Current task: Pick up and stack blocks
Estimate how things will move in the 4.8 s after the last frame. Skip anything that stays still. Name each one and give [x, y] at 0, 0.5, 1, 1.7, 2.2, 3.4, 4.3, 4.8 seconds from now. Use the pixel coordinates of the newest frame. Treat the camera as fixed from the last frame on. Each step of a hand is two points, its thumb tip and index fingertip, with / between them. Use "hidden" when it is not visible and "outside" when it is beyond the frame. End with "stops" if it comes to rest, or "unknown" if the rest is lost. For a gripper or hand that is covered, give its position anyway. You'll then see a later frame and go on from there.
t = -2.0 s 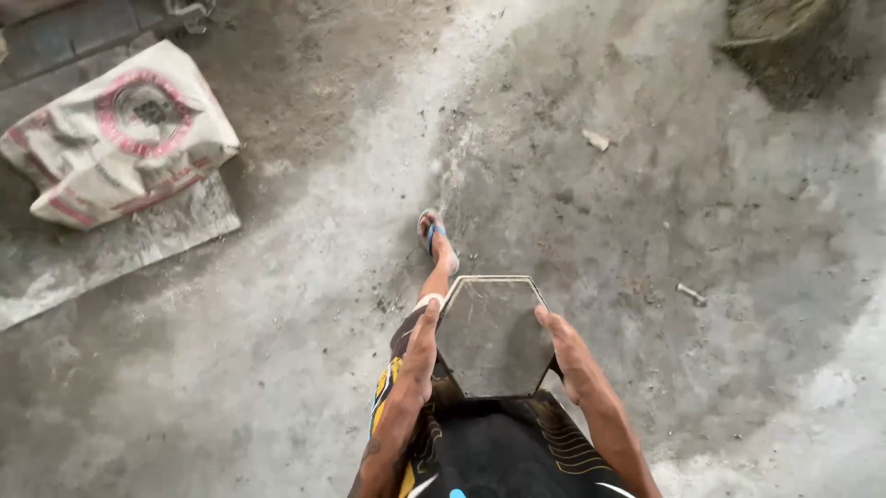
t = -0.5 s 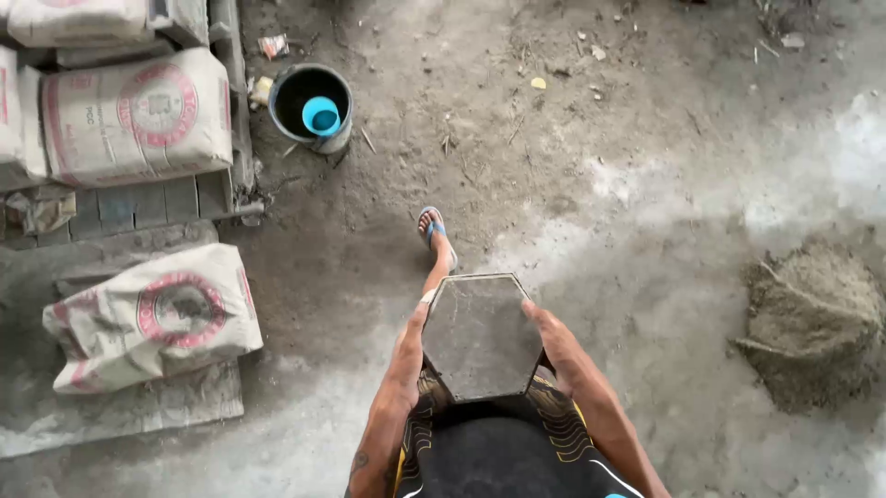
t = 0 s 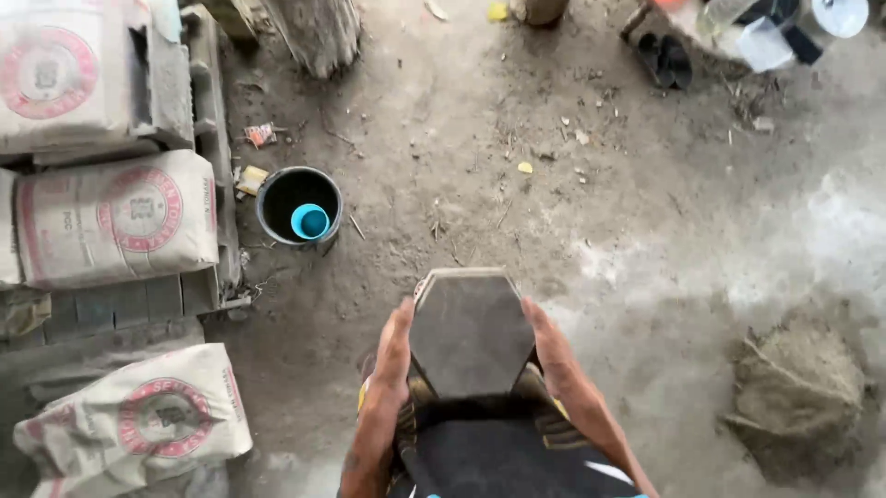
gray hexagonal concrete paving block: [471, 333] [474, 139] outside outside outside outside outside outside
left hand: [408, 314]/[403, 314] [421, 101]/[430, 129] outside outside outside outside outside outside
right hand: [542, 339]/[531, 307] [538, 145]/[524, 164] outside outside outside outside outside outside

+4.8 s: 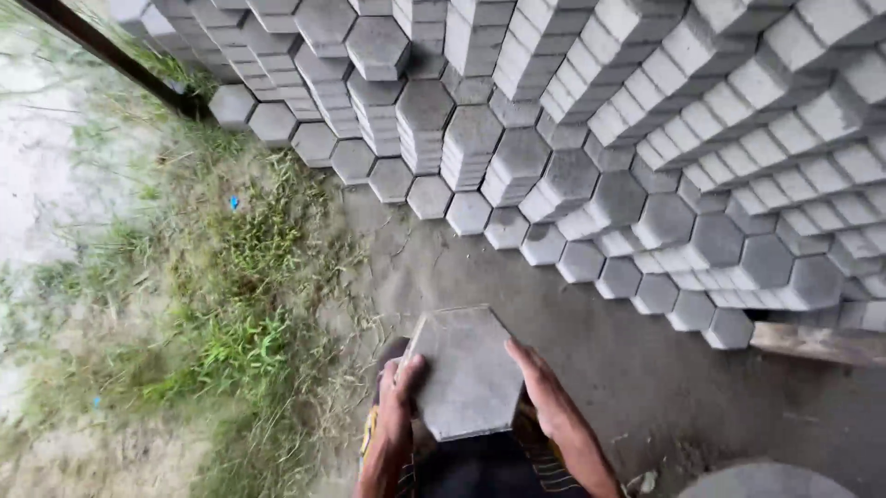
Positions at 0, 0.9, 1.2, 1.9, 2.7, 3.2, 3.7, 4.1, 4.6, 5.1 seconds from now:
gray hexagonal concrete paving block: [464, 372] [450, 71] [434, 64] [436, 66] [444, 71] [444, 71] hidden hidden hidden hidden
left hand: [418, 363]/[422, 361] [421, 105]/[410, 120] [419, 92]/[422, 97] [419, 93]/[415, 101] [473, 225]/[471, 231] [578, 380]/[565, 381] outside outside outside outside
right hand: [511, 342]/[510, 333] [474, 125]/[473, 107] [456, 96]/[458, 105] [453, 92]/[464, 99] [491, 204]/[483, 214] [590, 404]/[581, 402] outside outside outside outside

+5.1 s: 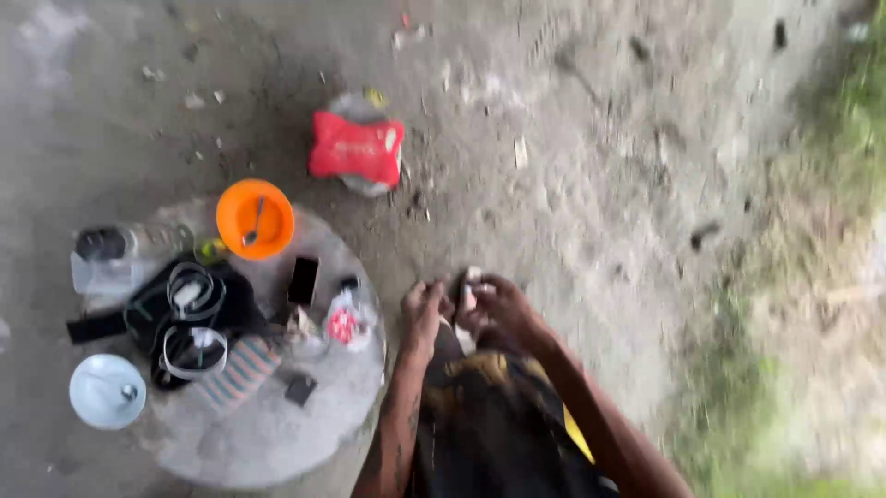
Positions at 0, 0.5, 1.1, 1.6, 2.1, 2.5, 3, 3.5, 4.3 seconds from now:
left hand: [441, 290]/[445, 294] [413, 93]/[410, 97] outside outside outside outside outside outside outside
right hand: [472, 295]/[468, 285] [439, 116]/[433, 136] outside outside outside outside outside outside outside

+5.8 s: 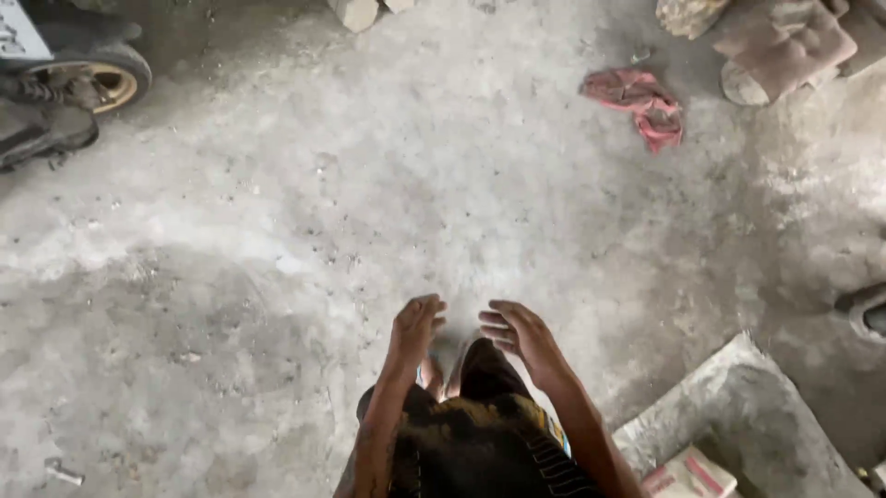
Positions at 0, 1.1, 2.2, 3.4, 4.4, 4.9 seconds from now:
left hand: [437, 294]/[438, 296] outside outside outside outside outside
right hand: [499, 304]/[487, 302] outside outside outside outside outside

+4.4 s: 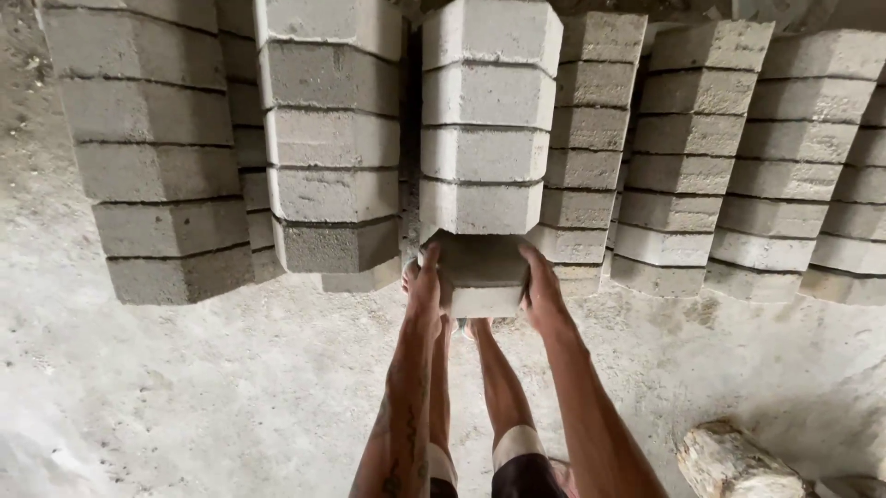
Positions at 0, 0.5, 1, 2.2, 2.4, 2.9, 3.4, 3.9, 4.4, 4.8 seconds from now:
gray hexagonal concrete paving block: [480, 274] [480, 300] outside outside outside outside outside outside outside outside
left hand: [450, 243]/[429, 258] [449, 292]/[422, 286] outside outside outside outside outside outside outside outside
right hand: [513, 245]/[518, 248] [522, 282]/[525, 283] outside outside outside outside outside outside outside outside

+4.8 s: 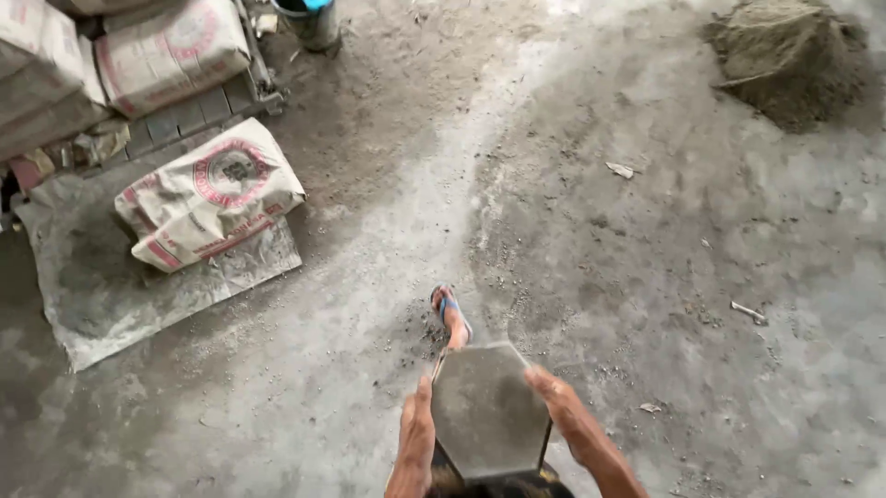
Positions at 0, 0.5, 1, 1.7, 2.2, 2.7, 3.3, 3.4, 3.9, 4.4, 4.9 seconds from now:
gray hexagonal concrete paving block: [487, 409] [488, 239] [535, 109] outside outside outside outside outside outside outside outside
left hand: [423, 376]/[416, 391] [427, 192]/[440, 217] [481, 75]/[501, 103] outside outside outside outside outside outside outside outside
right hand: [530, 370]/[525, 365] [535, 199]/[532, 217] [576, 63]/[563, 100] outside outside outside outside outside outside outside outside

